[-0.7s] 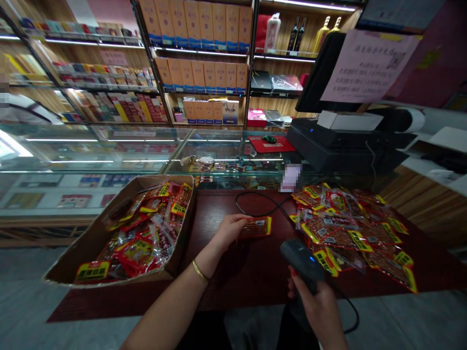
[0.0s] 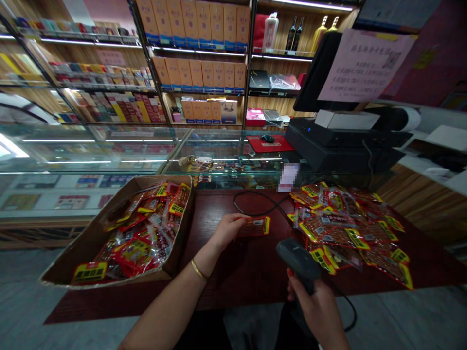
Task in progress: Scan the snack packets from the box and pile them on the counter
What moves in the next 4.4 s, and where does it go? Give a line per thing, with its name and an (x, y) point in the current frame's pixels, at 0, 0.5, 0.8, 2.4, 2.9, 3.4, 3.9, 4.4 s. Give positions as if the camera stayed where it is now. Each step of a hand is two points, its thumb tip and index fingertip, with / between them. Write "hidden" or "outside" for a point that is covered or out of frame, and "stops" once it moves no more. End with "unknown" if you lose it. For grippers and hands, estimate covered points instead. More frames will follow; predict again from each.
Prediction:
black handheld barcode scanner: (299, 265) (309, 268) (313, 269) (303, 269) (302, 267) (298, 264) (299, 263) (289, 257)
yellow-edged red snack packet: (253, 227) (264, 225) (325, 208) hidden hidden hidden hidden hidden
small clear snack packet: hidden hidden hidden (192, 200) (245, 215) (246, 220) (246, 220) (250, 224)
left hand: (248, 223)/(253, 221) (262, 219)/(262, 214) (315, 200)/(318, 199) (201, 196)/(191, 195) (247, 216)/(243, 212) (244, 218)/(243, 215) (242, 219)/(242, 215) (246, 221)/(247, 218)
right hand: (291, 273)/(288, 280) (303, 269)/(293, 267) (307, 271)/(296, 269) (296, 274)/(287, 271) (293, 271)/(286, 270) (289, 270)/(284, 274) (289, 269)/(286, 276) (281, 258)/(282, 274)

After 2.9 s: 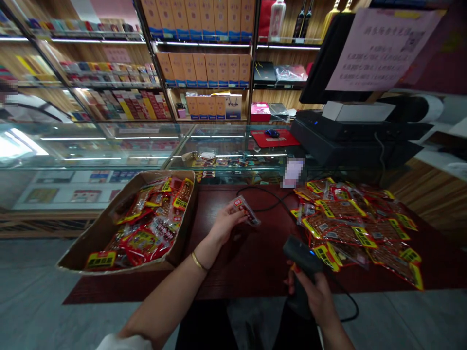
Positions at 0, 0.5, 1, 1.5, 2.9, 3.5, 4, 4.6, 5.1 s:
black handheld barcode scanner: (303, 263) (299, 260) (300, 259) (290, 253) (325, 266) (319, 262) (319, 262) (318, 260) (315, 260)
small clear snack packet: (247, 211) (247, 215) (247, 216) (251, 220) (325, 197) hidden hidden hidden hidden
small clear snack packet: hidden hidden hidden hidden hidden hidden hidden (146, 211) (167, 194)
left hand: (248, 212)/(245, 207) (245, 213)/(244, 210) (243, 214)/(244, 211) (247, 217)/(248, 214) (310, 193)/(312, 192) (172, 193)/(173, 187) unknown
right hand: (294, 267)/(286, 265) (289, 265)/(285, 269) (290, 265)/(286, 272) (281, 254)/(282, 269) (318, 266)/(308, 262) (310, 265)/(305, 264) (310, 266)/(306, 263) (308, 264)/(305, 262) (307, 261)/(301, 259)

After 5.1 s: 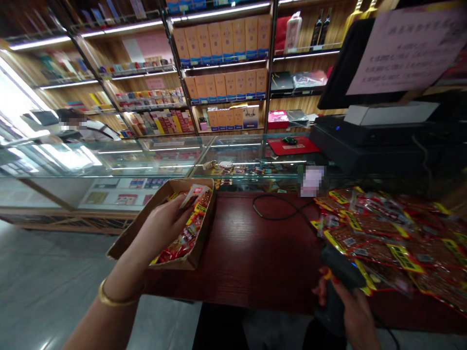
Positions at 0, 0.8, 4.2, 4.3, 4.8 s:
black handheld barcode scanner: (341, 276) (341, 274) (325, 276) stops
small clear snack packet: (192, 197) (268, 217) hidden hidden hidden
left hand: (195, 213)/(196, 212) (269, 219)/(265, 217) (170, 217)/(170, 215) (169, 218)/(172, 212) unknown
right hand: (331, 276)/(324, 273) (333, 273)/(323, 271) (319, 281)/(309, 280) stops

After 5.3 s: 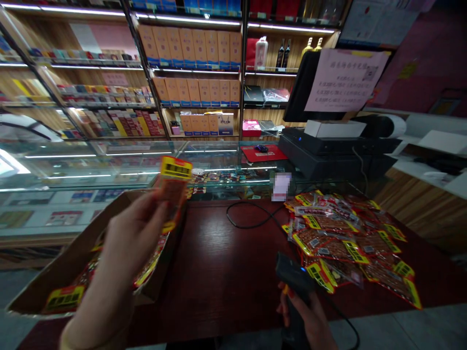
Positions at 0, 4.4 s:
left hand: (174, 211)/(175, 196) (227, 250)/(224, 250)

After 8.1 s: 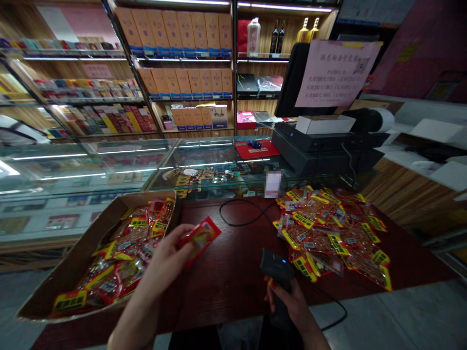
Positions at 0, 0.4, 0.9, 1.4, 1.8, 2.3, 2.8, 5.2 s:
small red snack pouch: (199, 240) (237, 234) (238, 235) (239, 235) (236, 245) (231, 245) (231, 244) hidden
left hand: (209, 243)/(210, 235) (237, 234)/(238, 226) (235, 234)/(236, 225) (234, 236)/(238, 226) (234, 241)/(230, 230) (234, 236)/(235, 231) (231, 232)/(233, 229) unknown
right hand: (271, 282)/(265, 281) (271, 281)/(265, 279) (271, 280)/(265, 279) (267, 276)/(270, 286) (278, 292)/(274, 284) (272, 294)/(268, 286) (266, 277)/(267, 282) (279, 277)/(274, 277)

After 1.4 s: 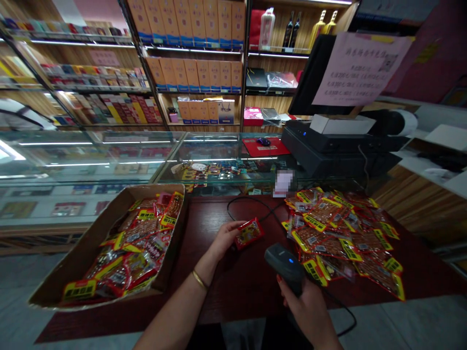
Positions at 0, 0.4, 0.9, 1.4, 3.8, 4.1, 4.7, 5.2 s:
black handheld barcode scanner: (285, 267) (288, 279) (284, 281) (284, 268) (296, 271) (296, 270) (290, 268) (279, 269)
small red snack pouch: (248, 233) (246, 243) (240, 243) (241, 242) hidden hidden hidden hidden
yellow-edged red snack packet: hidden hidden hidden hidden hidden (202, 218) (243, 224) (246, 225)
right hand: (280, 277)/(281, 287) (289, 294)/(285, 285) (284, 295)/(279, 287) (278, 278)/(278, 282) (292, 279)/(285, 278) (292, 279)/(285, 277) (285, 273)/(279, 270) (273, 281)/(277, 292)

